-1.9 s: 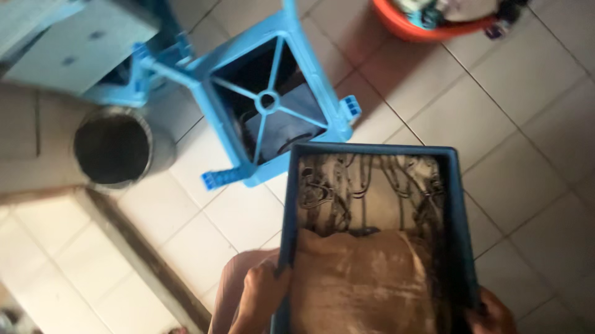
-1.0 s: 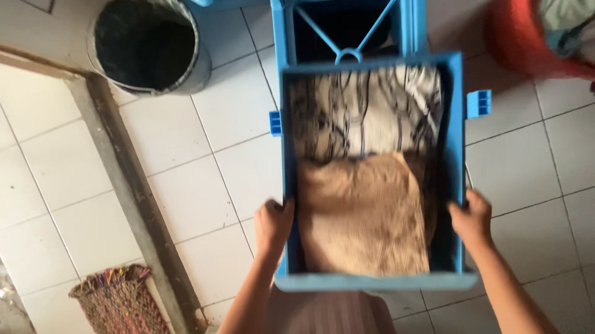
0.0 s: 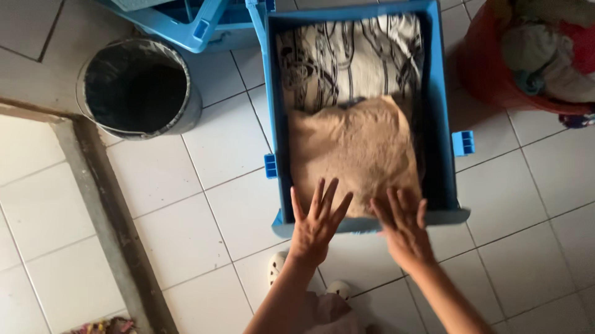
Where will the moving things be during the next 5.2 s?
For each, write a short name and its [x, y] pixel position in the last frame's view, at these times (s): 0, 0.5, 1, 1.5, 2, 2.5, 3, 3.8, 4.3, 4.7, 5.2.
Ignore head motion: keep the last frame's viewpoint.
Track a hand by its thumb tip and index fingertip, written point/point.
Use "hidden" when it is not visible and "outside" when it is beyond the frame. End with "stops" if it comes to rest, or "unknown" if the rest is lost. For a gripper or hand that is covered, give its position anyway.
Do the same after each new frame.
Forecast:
blue plastic drawer with folded clothes: [361, 116] [352, 93] [363, 91] [366, 89] [367, 160] stops
left hand: [324, 222]/[349, 191] [326, 190]/[309, 142] [316, 199]/[273, 155] [305, 195]/[271, 144] [309, 180]/[264, 143] outside/[275, 264] unknown
right hand: [384, 226]/[375, 197] [381, 184]/[376, 148] [439, 157]/[450, 127] [444, 168]/[449, 150] [425, 193]/[455, 163] [439, 284]/[428, 244] outside outside outside outside outside

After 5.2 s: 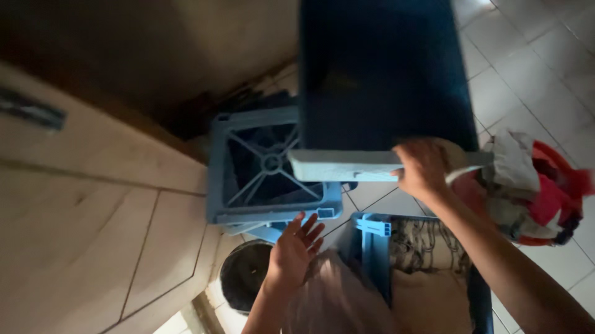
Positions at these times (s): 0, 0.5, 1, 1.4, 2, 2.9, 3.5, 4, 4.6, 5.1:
nearly empty blue plastic drawer: [383, 83] [426, 127] [408, 138] [403, 130] [438, 132] stops
blue square frame with cross spokes: [271, 164] [271, 164] [271, 164] [271, 164] [254, 148] [265, 131] [404, 87] [577, 195] [493, 273] [463, 246]
left hand: [296, 221]/[306, 214] [341, 177]/[347, 178] [357, 173]/[359, 173] [358, 169]/[360, 170] [266, 213]/[252, 215] [254, 204]/[264, 203] [370, 201]/[364, 199] [496, 265]/[483, 248] [425, 286]/[405, 271] [405, 258]/[384, 245]
right hand: [394, 170]/[396, 151] [413, 161]/[428, 150] [376, 167]/[387, 161] [371, 149]/[375, 147] [354, 173]/[371, 169] [341, 220]/[347, 211] [499, 269]/[499, 237] outside [570, 318]/outside [526, 278]/[553, 268]

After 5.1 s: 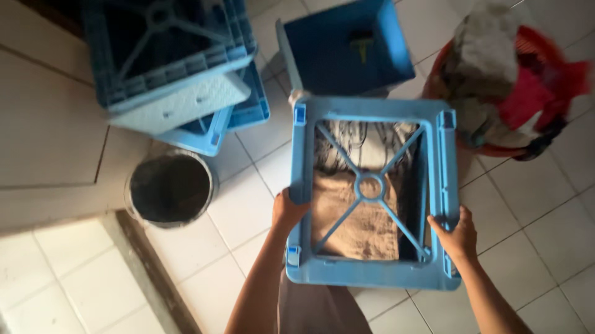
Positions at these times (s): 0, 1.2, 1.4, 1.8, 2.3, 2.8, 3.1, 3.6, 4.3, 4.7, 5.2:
blue square frame with cross spokes: [370, 187] [365, 174] [363, 175] [355, 171] [364, 161] [362, 155] [356, 153] [346, 158] [370, 165] stops
left hand: [309, 202]/[292, 190] [313, 197]/[287, 175] [321, 206]/[295, 180] [323, 209]/[304, 181] [296, 226]/[282, 212] [380, 246]/[386, 230] [417, 253]/[425, 237] [415, 248]/[423, 231] [313, 233]/[298, 221] [322, 236]/[299, 201] [318, 237]/[294, 203]
right hand: [430, 217]/[459, 206] [419, 201]/[449, 189] [417, 200]/[448, 188] [409, 202]/[436, 189] [416, 241]/[440, 221] [419, 235]/[433, 228] [416, 235]/[418, 233] [417, 233]/[443, 234] [334, 248]/[326, 221] [339, 243]/[329, 218] [338, 241]/[332, 221]

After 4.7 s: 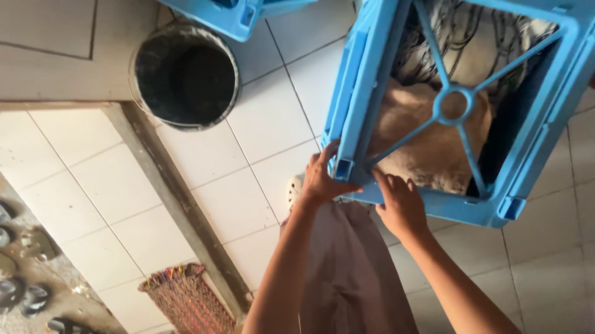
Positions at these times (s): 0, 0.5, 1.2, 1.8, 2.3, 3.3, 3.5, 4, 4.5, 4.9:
blue square frame with cross spokes: [454, 105] [448, 105] [429, 145] stops
left hand: [360, 191]/[337, 138] [353, 191]/[331, 139] [379, 196]/[330, 143] unknown
right hand: [379, 203]/[376, 170] [377, 201]/[378, 173] [369, 204]/[394, 168] unknown

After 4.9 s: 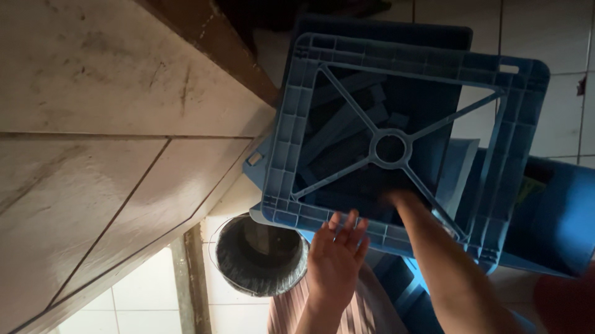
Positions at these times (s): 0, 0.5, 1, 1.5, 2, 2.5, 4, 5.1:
left hand: [322, 228]/[338, 217] [327, 242]/[345, 232] outside unknown
right hand: [376, 202]/[382, 201] [388, 194]/[389, 185] outside outside unknown

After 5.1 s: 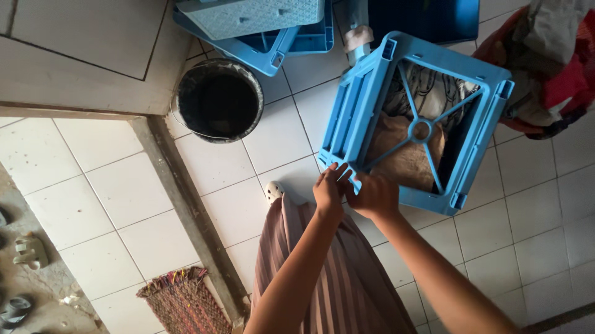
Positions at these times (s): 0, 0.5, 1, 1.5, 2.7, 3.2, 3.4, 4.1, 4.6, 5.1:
blue plastic support post: [353, 181] [346, 182] [346, 186] [348, 188] [356, 197] [359, 198] [356, 193] [346, 180] stops
left hand: [330, 169]/[336, 164] [356, 190]/[358, 198] [356, 198]/[363, 200] [358, 197]/[365, 198] [347, 153]/[341, 153] [344, 156]/[340, 157] [334, 172]/[333, 182] [347, 176]/[356, 180] stops
right hand: [351, 185]/[357, 179] [358, 166]/[358, 188] [361, 176]/[360, 190] [367, 185]/[365, 190] [350, 180]/[349, 190] [352, 180]/[350, 191] [365, 169]/[362, 179] [354, 180]/[355, 189] [362, 181]/[366, 188] [362, 179]/[365, 186]

